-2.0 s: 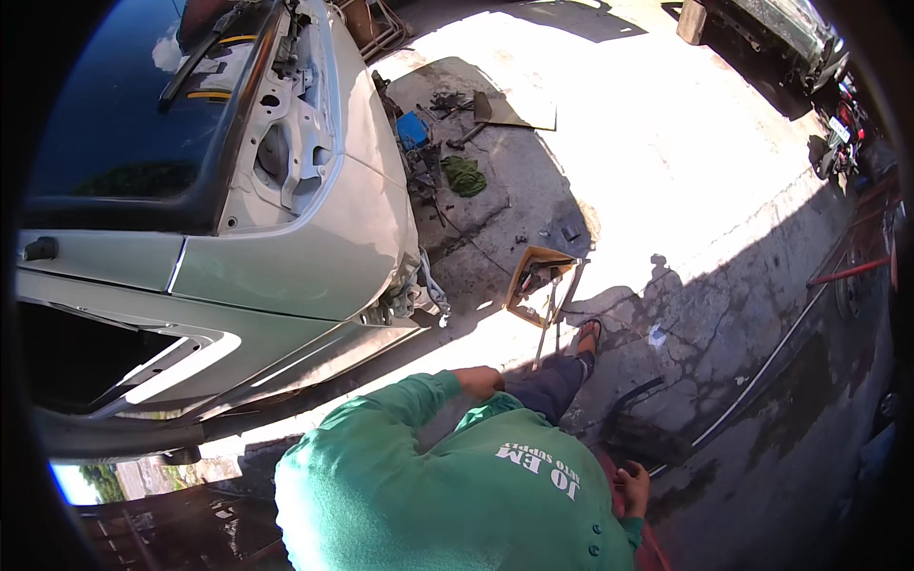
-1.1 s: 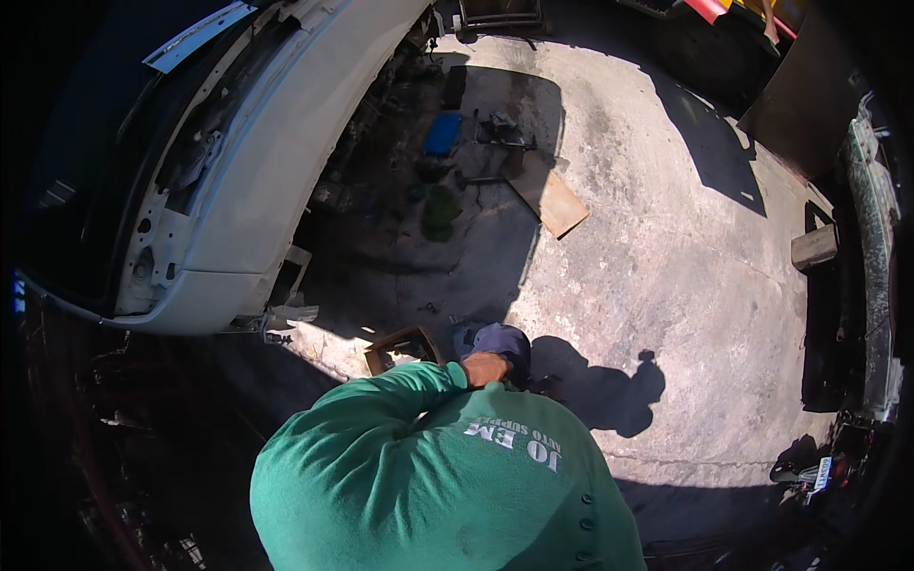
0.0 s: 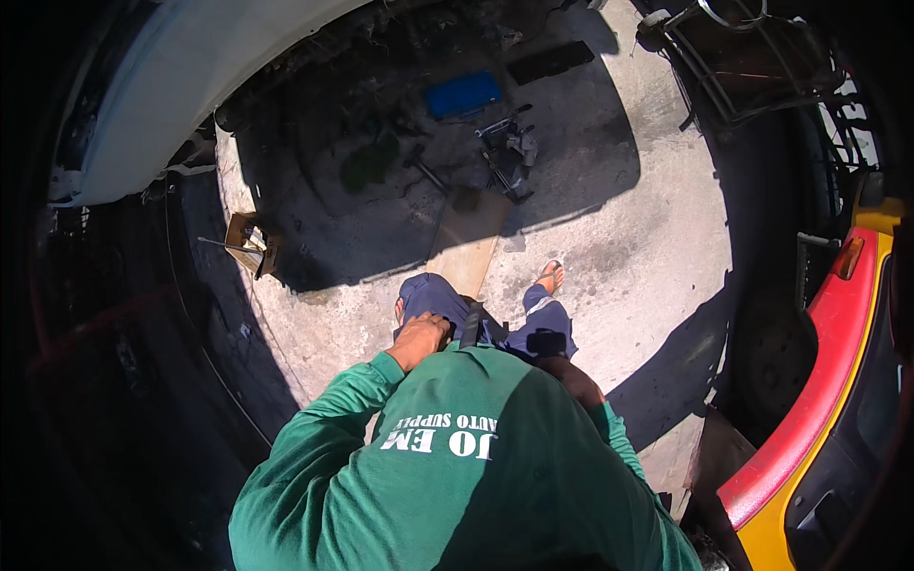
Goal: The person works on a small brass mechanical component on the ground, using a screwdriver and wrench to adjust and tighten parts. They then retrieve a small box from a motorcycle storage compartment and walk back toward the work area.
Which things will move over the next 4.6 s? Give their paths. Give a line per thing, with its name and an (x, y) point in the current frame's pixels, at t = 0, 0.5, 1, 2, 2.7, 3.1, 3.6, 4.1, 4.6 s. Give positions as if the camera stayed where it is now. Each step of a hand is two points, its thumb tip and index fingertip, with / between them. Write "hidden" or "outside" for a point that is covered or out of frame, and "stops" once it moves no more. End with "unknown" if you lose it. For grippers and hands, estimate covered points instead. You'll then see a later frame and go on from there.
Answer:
brass and steel cutting torch: (496, 168) (496, 168) (496, 168) (481, 151) (513, 131) (516, 119) (524, 116) (532, 114) (532, 113)
long screwdriver with black and yellow handle: hidden hidden hidden hidden (506, 68) (520, 70) (529, 76) (544, 72) (544, 73)
left hand: (446, 342)/(444, 333) (553, 253)/(546, 267) (569, 169)/(564, 174) (470, 142)/(459, 148) (489, 138)/(499, 126) (497, 121)/(511, 113) (508, 117)/(522, 115) (518, 114)/(529, 112) (519, 114)/(524, 111)
right hand: (540, 380)/(541, 363) (650, 278)/(636, 270) (641, 124)/(639, 129) (506, 111)/(500, 111) (507, 63)/(506, 66) (507, 78)/(494, 78) (520, 90)/(514, 92) (538, 97)/(534, 97) (535, 102)/(530, 100)

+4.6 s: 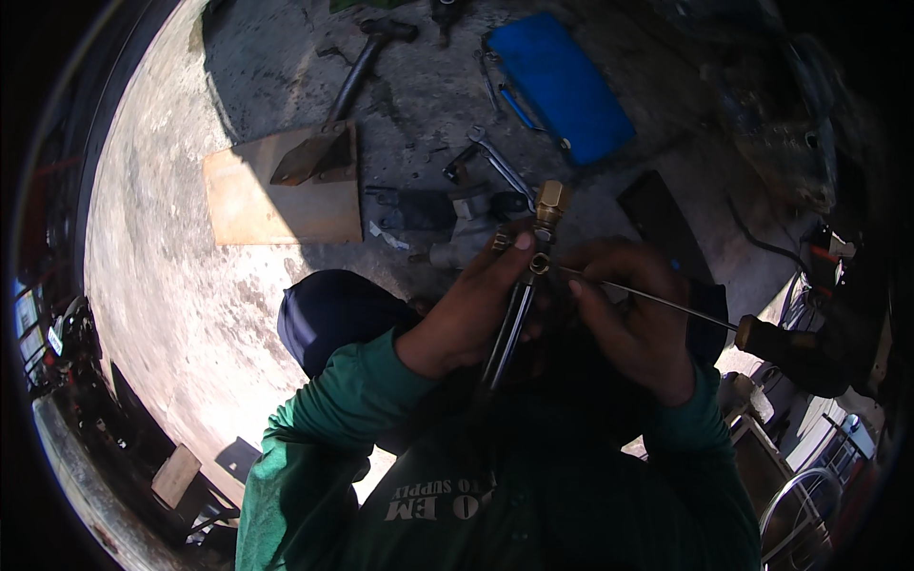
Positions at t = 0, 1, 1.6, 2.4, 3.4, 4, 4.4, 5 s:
brass and steel cutting torch: (523, 291) (516, 277) (516, 273) (406, 94) (419, 118) stops
long screwdriver with black and yellow handle: (706, 317) (720, 229) (715, 316) (638, 253) (693, 281) (285, 5) (477, 147) (684, 168)
green rag: outside outside outside outside outside (118, 264) (256, 312) (238, 270)
left hand: (526, 229)/(545, 238) (513, 220)/(559, 251) (512, 206)/(555, 238) (451, 85)/(432, 79) outside (153, 217)/(157, 187) (294, 310)/(288, 282) (175, 232)/(171, 237)
right hand: (578, 287)/(584, 269) (605, 242)/(612, 229) (605, 253)/(607, 237) (571, 210)/(545, 186) (611, 219)/(602, 185) (187, 132)/(178, 133) (329, 246)/(306, 250) (586, 169)/(537, 158)

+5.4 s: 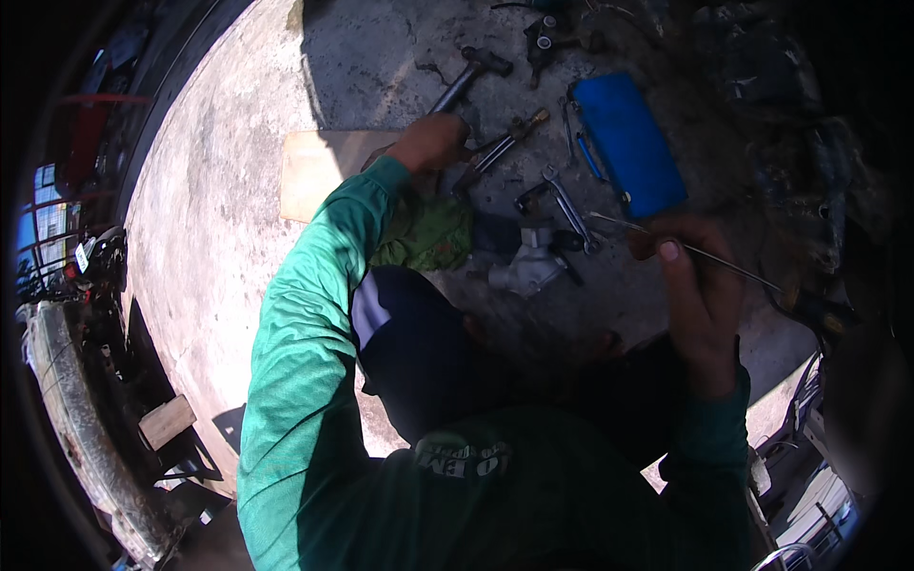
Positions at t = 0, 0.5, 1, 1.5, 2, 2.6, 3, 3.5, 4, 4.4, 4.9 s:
brass and steel cutting torch: (500, 148) (492, 143) (545, 217) (583, 293) (575, 307) stops
long screwdriver with black and yellow handle: (738, 268) (734, 242) (773, 257) (755, 332) (725, 347) (711, 352) (709, 354) (710, 356) (711, 357) (714, 362) (722, 343)
left hand: (463, 151)/(455, 144) (500, 144)/(492, 124) (568, 220)/(558, 156) (612, 288)/(618, 260) (599, 303)/(606, 296) (593, 304)/(603, 293) (591, 305)/(600, 296) (588, 308)/(599, 300) (588, 309)/(599, 303) (588, 313)/(597, 310) (595, 306)/(600, 297)
right hand: (661, 246)/(651, 232) (652, 206)/(645, 197) (664, 242)/(679, 229) (656, 298)/(672, 283) (625, 299)/(631, 288) (610, 300)/(616, 288) (610, 302)/(614, 292) (608, 304)/(611, 293) (609, 307)/(613, 297) (608, 307)/(614, 297) (612, 300)/(618, 292)

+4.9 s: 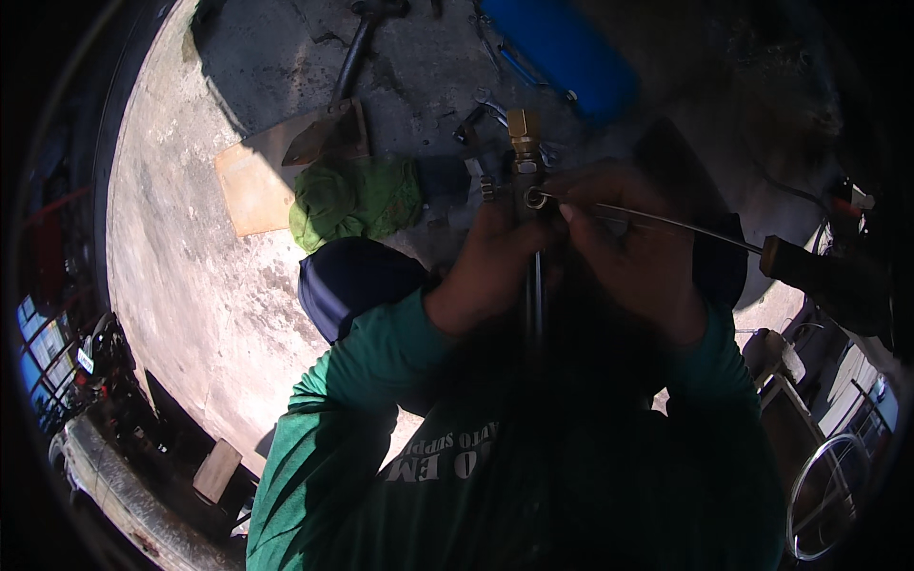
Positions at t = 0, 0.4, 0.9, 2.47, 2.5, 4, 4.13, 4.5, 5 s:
long screwdriver with black and yellow handle: (724, 238) (728, 216) (731, 242) (724, 273) (724, 273) (713, 262) stops

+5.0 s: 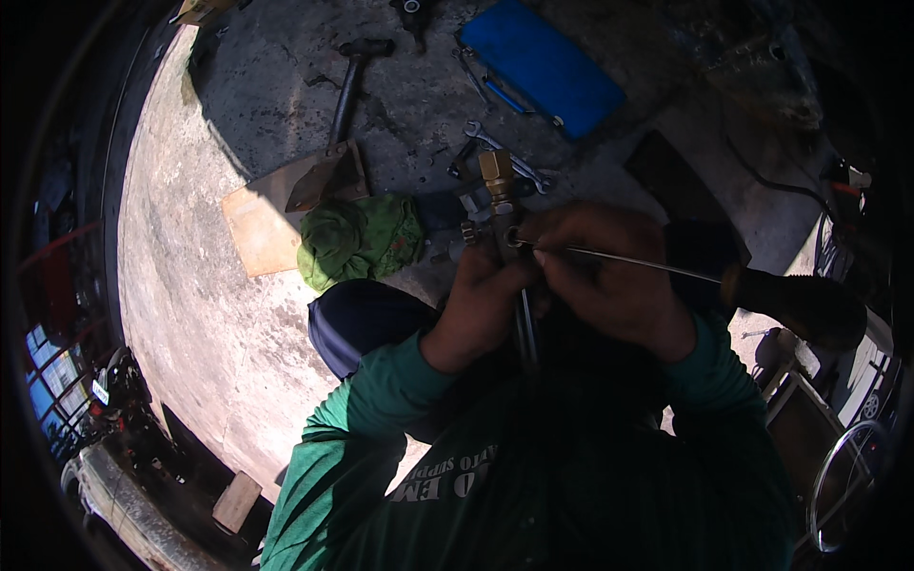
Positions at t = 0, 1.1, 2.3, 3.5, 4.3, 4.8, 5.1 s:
long screwdriver with black and yellow handle: (695, 274) (702, 302) (665, 347) (697, 304) (700, 279) (703, 284) (695, 307)
right hand: (549, 249)/(549, 241) (550, 263)/(549, 246) (542, 266)/(555, 259) (548, 256)/(554, 248) stops

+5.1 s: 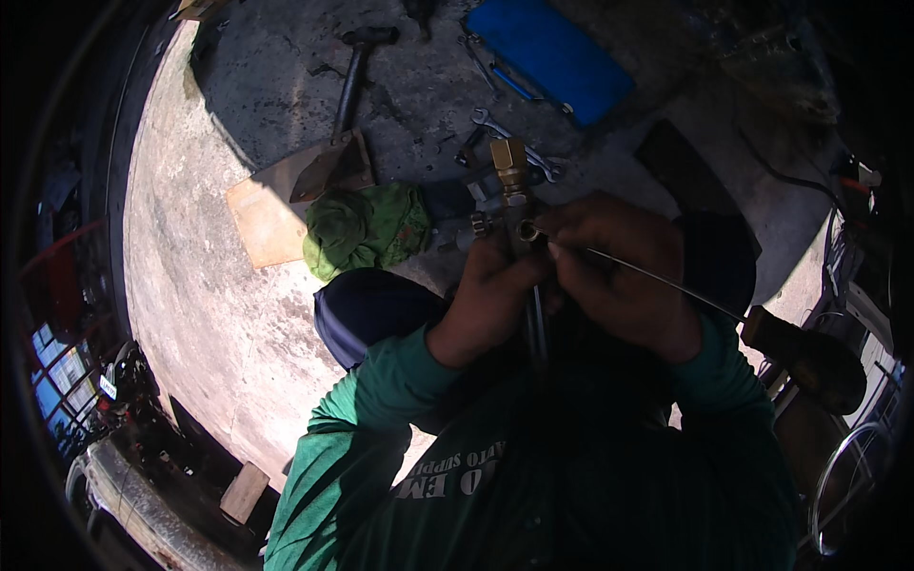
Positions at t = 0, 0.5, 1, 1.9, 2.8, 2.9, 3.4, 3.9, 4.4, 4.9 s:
long screwdriver with black and yellow handle: (710, 303) (715, 288) (712, 292) (713, 272) (705, 286) (709, 278) (707, 284) (717, 275) (722, 258) (720, 273)

